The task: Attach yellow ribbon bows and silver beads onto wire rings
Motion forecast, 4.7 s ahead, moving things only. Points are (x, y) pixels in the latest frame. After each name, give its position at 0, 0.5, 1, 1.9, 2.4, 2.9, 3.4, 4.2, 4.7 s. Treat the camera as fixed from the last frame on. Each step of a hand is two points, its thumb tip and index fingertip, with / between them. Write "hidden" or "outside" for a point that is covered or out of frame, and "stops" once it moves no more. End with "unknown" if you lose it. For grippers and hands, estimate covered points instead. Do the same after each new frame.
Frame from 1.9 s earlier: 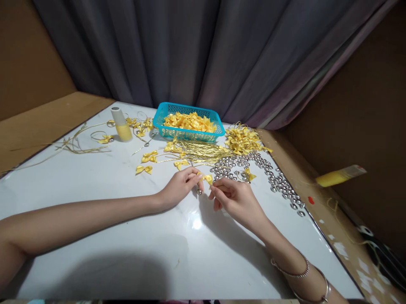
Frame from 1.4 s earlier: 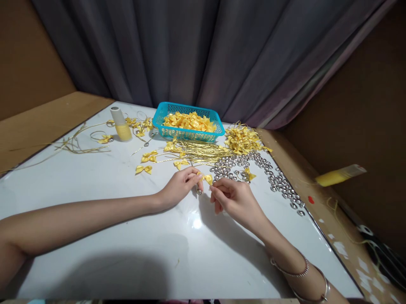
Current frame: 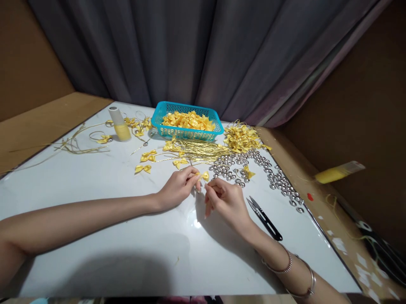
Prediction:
right hand: (206, 186)/(206, 198) (207, 188)/(207, 200) (210, 191)/(207, 199) (211, 195)/(205, 200) (206, 184)/(204, 191) (203, 183)/(202, 194) (205, 187)/(205, 199) stops

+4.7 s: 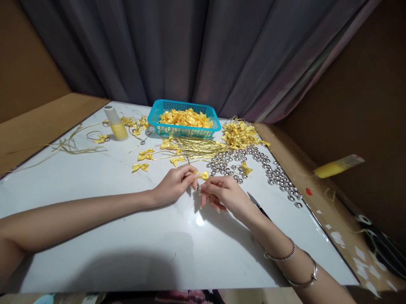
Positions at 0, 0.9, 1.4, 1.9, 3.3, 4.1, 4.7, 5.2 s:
yellow ribbon bow with silver bead and gold cord: (201, 176) (202, 178) (204, 182) (208, 201) (208, 198) (208, 205) (208, 202) (209, 201)
left hand: (199, 174)/(198, 179) (197, 178)/(200, 182) (197, 183)/(201, 186) (200, 200)/(206, 203) (197, 196)/(207, 198) (195, 204)/(206, 205) (196, 199)/(204, 202) (197, 201)/(207, 203)
right hand: (201, 186)/(202, 196) (198, 188)/(199, 198) (198, 185)/(212, 194) (200, 182)/(203, 174) (202, 178)/(216, 200) (202, 185)/(216, 206) (199, 188)/(212, 206) (199, 180)/(204, 204)

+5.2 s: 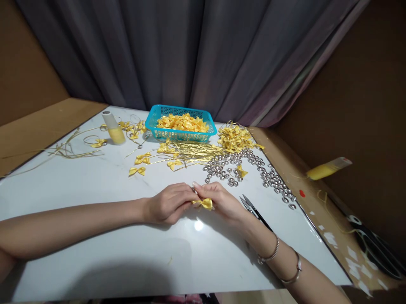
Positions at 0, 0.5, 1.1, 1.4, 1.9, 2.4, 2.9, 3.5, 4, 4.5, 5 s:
yellow ribbon bow with silver bead and gold cord: (204, 203) (203, 206) (203, 196) (200, 185) (199, 189) (195, 182) (197, 181) (196, 176) (199, 177) (195, 171) (196, 171)
left hand: (193, 204)/(202, 205) (191, 209)/(203, 209) (195, 193)/(200, 197) (198, 181)/(196, 185) (202, 187)/(198, 192) (198, 181)/(194, 184) (196, 178)/(193, 182) (195, 174)/(193, 175) (198, 176)/(196, 175) (194, 171)/(191, 172) (194, 171)/(191, 172)
right hand: (194, 183)/(200, 206) (192, 185)/(204, 206) (199, 185)/(200, 187) (202, 187)/(197, 190) (202, 190)/(202, 199) (212, 179)/(216, 187) (236, 164)/(233, 168) (233, 166)/(227, 163) (193, 187)/(194, 193) (201, 187)/(196, 190) (204, 178)/(205, 169)

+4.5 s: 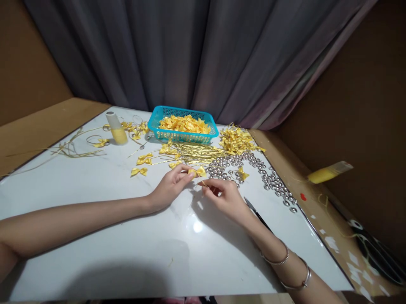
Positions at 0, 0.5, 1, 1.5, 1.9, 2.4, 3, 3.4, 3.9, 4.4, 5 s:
yellow ribbon bow with silver bead and gold cord: (197, 172) (198, 173) (196, 172) (198, 175) (198, 176) (199, 179) (201, 181) (200, 183) (201, 182) (202, 184) (201, 187)
left hand: (196, 173)/(193, 173) (196, 172)/(194, 173) (195, 171)/(192, 173) (197, 174)/(193, 176) (197, 174)/(194, 177) (198, 176)/(196, 181) (198, 179)/(196, 183) (198, 181)/(196, 186) (197, 181)/(196, 186) (197, 182)/(196, 186) (198, 184)/(196, 189)
right hand: (203, 188)/(198, 192) (206, 180)/(207, 171) (205, 180)/(208, 186) (215, 172)/(220, 181) (224, 167)/(229, 177) (229, 172)/(231, 177) (207, 177)/(209, 180) (193, 189)/(197, 197) (192, 187)/(200, 194) (193, 191)/(198, 196) (201, 191)/(208, 202)

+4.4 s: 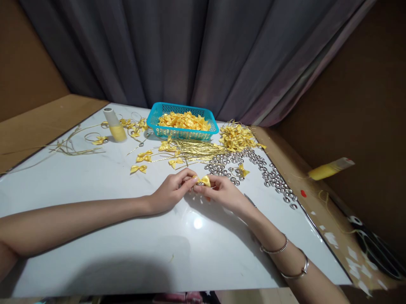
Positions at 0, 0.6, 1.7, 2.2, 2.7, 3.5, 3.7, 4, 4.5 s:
yellow ribbon bow with silver bead and gold cord: (202, 181) (201, 184) (201, 184) (202, 184) (205, 196) (209, 199) (208, 197) (207, 198) (204, 198)
left hand: (197, 179)/(197, 183) (199, 181)/(196, 186) (200, 180)/(195, 187) (200, 180)/(195, 187) (203, 191)/(199, 198) (196, 198)/(209, 200) (193, 196)/(210, 195) (193, 194)/(212, 198) (200, 193)/(205, 190)
right hand: (193, 188)/(199, 193) (202, 189)/(209, 199) (205, 187)/(210, 197) (209, 168)/(202, 175) (208, 167)/(208, 177) (223, 164)/(219, 177) (222, 164)/(217, 178) stops

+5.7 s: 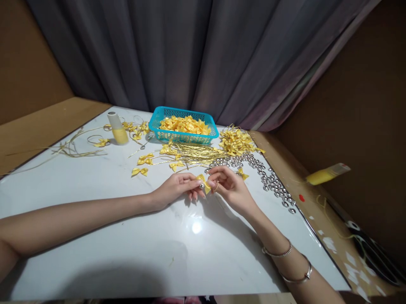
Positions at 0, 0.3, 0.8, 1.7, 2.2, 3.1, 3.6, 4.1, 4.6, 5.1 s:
yellow ribbon bow with silver bead and gold cord: (204, 184) (204, 190) (203, 194) (201, 183) (201, 191) (201, 210) (195, 194) (200, 187) stops
left hand: (204, 181)/(201, 189) (204, 184)/(202, 187) (204, 188)/(201, 195) (200, 178)/(199, 185) (198, 173)/(202, 182) (206, 187)/(203, 187) (203, 178)/(201, 192) (203, 176)/(211, 186) (202, 180)/(203, 193) (201, 180)/(199, 193)
right hand: (208, 181)/(210, 175) (205, 185)/(208, 180) (207, 177)/(208, 190) (202, 191)/(209, 199) (203, 185)/(204, 194) (207, 179)/(205, 195) (211, 176)/(200, 178) (214, 172)/(205, 172) (214, 172)/(205, 171) (204, 185)/(204, 179)

